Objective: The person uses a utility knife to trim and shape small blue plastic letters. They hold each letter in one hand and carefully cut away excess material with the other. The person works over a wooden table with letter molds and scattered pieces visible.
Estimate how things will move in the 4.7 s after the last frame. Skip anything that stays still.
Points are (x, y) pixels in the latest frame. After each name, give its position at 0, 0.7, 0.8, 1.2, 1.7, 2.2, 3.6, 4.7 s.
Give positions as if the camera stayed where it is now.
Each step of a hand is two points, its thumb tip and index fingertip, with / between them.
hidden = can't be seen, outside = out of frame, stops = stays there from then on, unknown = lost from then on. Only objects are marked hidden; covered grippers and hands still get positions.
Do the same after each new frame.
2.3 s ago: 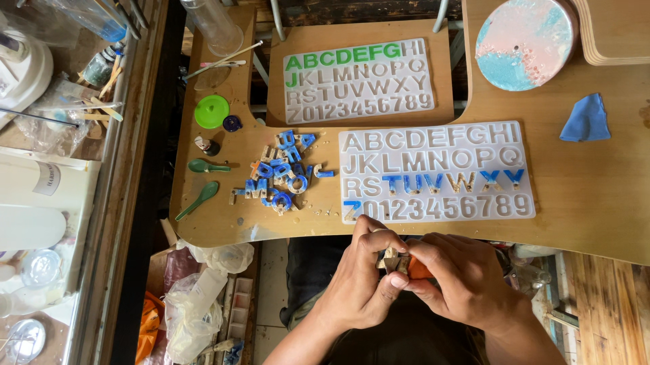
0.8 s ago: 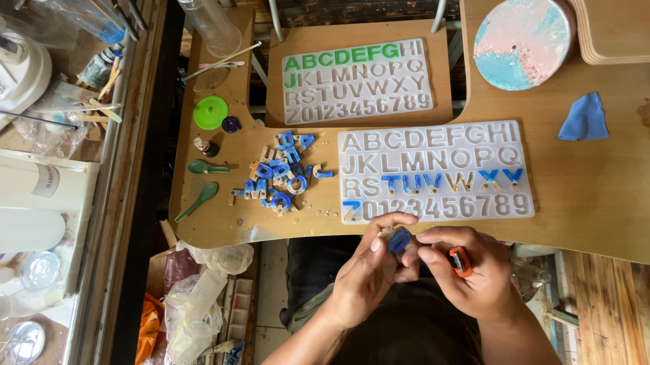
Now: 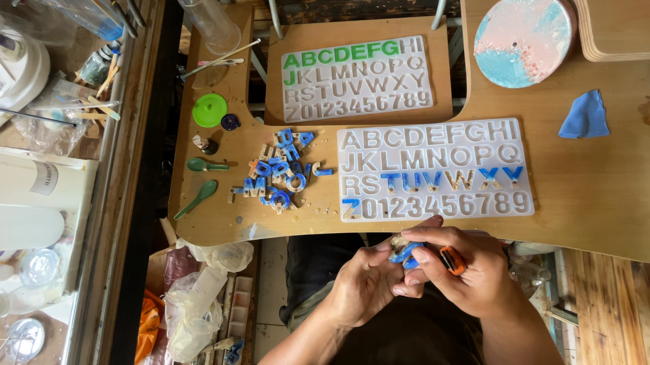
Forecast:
orange utility knife: (453, 261) (440, 263) (432, 266) (427, 272) (425, 274) (425, 277) (450, 259) (440, 267)
blue and cream resin letter S: (404, 252) (390, 251) (389, 254) (393, 265) (387, 266) (388, 268) (399, 258) (415, 277)
left hand: (388, 249)/(434, 224) (384, 257)/(408, 248) (388, 266)/(405, 247) (409, 283)/(405, 251) (402, 289)/(401, 258) (403, 292)/(401, 260) (383, 255)/(432, 224) (399, 263)/(420, 256)
right hand: (419, 250)/(408, 235) (428, 277)/(422, 249) (423, 280)/(418, 250) (417, 287)/(416, 255) (407, 287)/(415, 258) (404, 290)/(416, 265) (420, 257)/(417, 247) (435, 275)/(427, 265)

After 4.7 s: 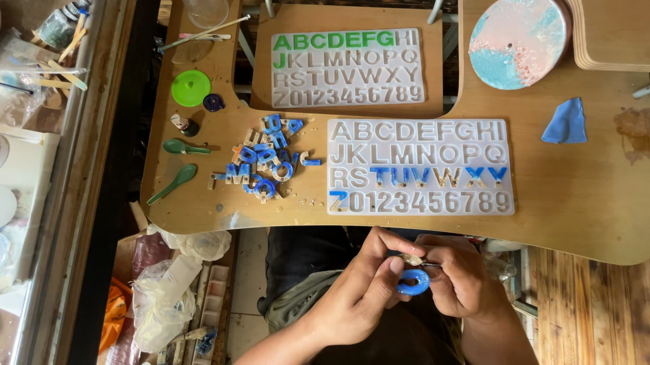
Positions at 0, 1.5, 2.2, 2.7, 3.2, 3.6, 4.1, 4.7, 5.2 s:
orange utility knife: (435, 266) (426, 265) (418, 257) (415, 255) (444, 256) (443, 260) (433, 266) (432, 266) (442, 267)
blue and cream resin letter S: (412, 277) (409, 278) (404, 270) (402, 269) (411, 277) (411, 268) (409, 245) (404, 240) (397, 235)
left hand: (398, 263)/(417, 255) (395, 263)/(413, 258) (393, 252)/(407, 253) (391, 250)/(407, 252) (398, 262)/(416, 254) (405, 262)/(418, 248) (394, 246)/(397, 238) (393, 243)/(389, 237) (391, 243)/(383, 242)
right hand: (430, 274)/(420, 263) (420, 272)/(411, 265) (414, 264)/(419, 263) (414, 262)/(418, 261) (431, 258)/(429, 259) (425, 262)/(424, 254) (425, 249)/(420, 244) (428, 245)/(426, 243) (412, 240)/(425, 251)

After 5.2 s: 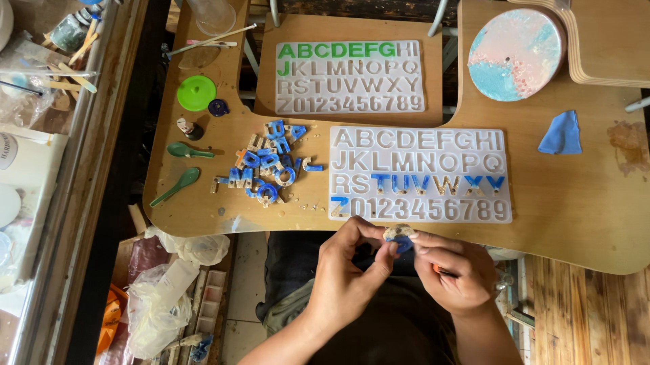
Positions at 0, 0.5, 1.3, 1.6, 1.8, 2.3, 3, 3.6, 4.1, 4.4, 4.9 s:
orange utility knife: (443, 271) (443, 266) (441, 257) (440, 248) (436, 245) (443, 235) (442, 236) (427, 239) (425, 236) (443, 236) (446, 241)
blue and cream resin letter S: (399, 239) (404, 250) (402, 242) (399, 230) (396, 226) (404, 217) (400, 230) (406, 240) (403, 237) (402, 236) (406, 240)
left hand: (393, 247)/(386, 245) (395, 249)/(391, 233) (391, 240)/(387, 236) (390, 229)/(394, 221) (386, 225)/(385, 220) (382, 219)/(382, 208) (398, 237)/(406, 211) (405, 244)/(408, 220) (402, 243)/(403, 217) (401, 242)/(401, 213) (405, 244)/(406, 223)
right hand: (413, 244)/(425, 255) (426, 257)/(421, 235) (417, 250)/(423, 242) (412, 238)/(418, 232) (409, 236)/(414, 229) (418, 224)/(425, 217) (418, 228)/(420, 219) (426, 249)/(408, 228) (424, 234)/(412, 228) (423, 233)/(420, 227) (423, 234)/(421, 229)

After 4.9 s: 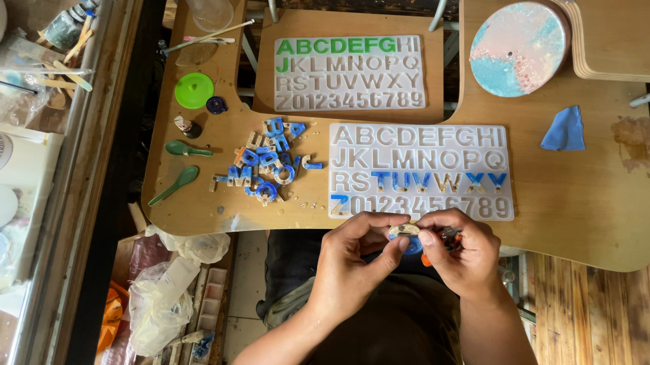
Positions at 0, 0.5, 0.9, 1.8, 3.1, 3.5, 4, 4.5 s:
orange utility knife: (447, 240) (447, 241) (453, 240) (457, 241) (406, 217) (406, 215) (402, 216) hidden
blue and cream resin letter S: (406, 239) (410, 247) (413, 246) (401, 243) (397, 223) stops
left hand: (405, 243)/(406, 222) (404, 246)/(399, 238) (400, 244)/(407, 229) (395, 260)/(404, 217) (393, 241)/(399, 204) (388, 236)/(399, 200) (389, 237)/(396, 202) (395, 241)/(400, 202)
right hand: (423, 233)/(422, 228) (418, 233)/(416, 233) (426, 229)/(423, 230) (458, 252)/(439, 234) (423, 230)/(427, 226) (428, 226)/(432, 226) (423, 224)/(425, 219) (420, 229)/(423, 224)

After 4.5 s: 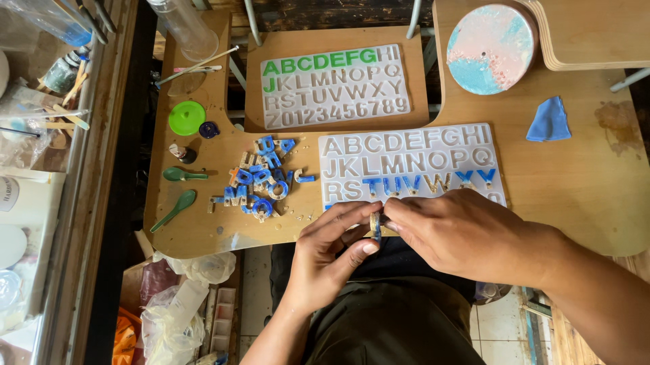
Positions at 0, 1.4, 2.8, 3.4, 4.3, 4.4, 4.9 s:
orange utility knife: hidden (423, 241) (434, 238) (385, 222) (384, 223) (384, 222) (422, 227)
blue and cream resin letter S: (376, 226) (375, 232) (384, 239) (371, 227) (372, 226) (372, 224) (375, 232)
left hand: (375, 245)/(377, 208) (375, 241)/(382, 212) (376, 250)/(386, 212) (370, 241)/(379, 208) (375, 243)/(375, 207) (374, 240)/(375, 204) (362, 235)/(377, 212)
right hand: (402, 231)/(405, 226) (394, 235)/(390, 219) (403, 237)/(402, 222) (407, 226)/(407, 226) (399, 230)/(395, 224) (400, 229)/(400, 224) (392, 238)/(392, 217)

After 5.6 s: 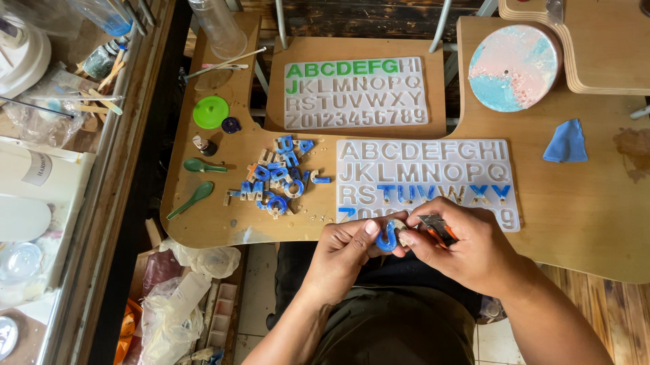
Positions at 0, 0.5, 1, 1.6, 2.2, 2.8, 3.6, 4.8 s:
orange utility knife: (438, 231) (437, 233) (437, 233) (432, 230) (436, 233) (437, 238) (444, 250) (544, 205)
blue and cream resin letter S: (392, 235) (397, 239) (395, 241) (393, 242) (391, 239) (388, 234) (395, 231) (304, 213)
left hand: (374, 226)/(401, 248) (388, 235)/(407, 230) (384, 230)/(403, 248) (384, 226)/(390, 257) (375, 218)/(400, 250) (368, 227)/(403, 233) (379, 227)/(407, 227) (296, 210)/(297, 222)
right hand: (407, 236)/(414, 225) (411, 238)/(409, 227) (410, 238)/(416, 232) (408, 242)/(407, 226) (407, 242)/(398, 223) (405, 239)/(408, 231) (418, 242)/(412, 224) (537, 202)/(543, 194)

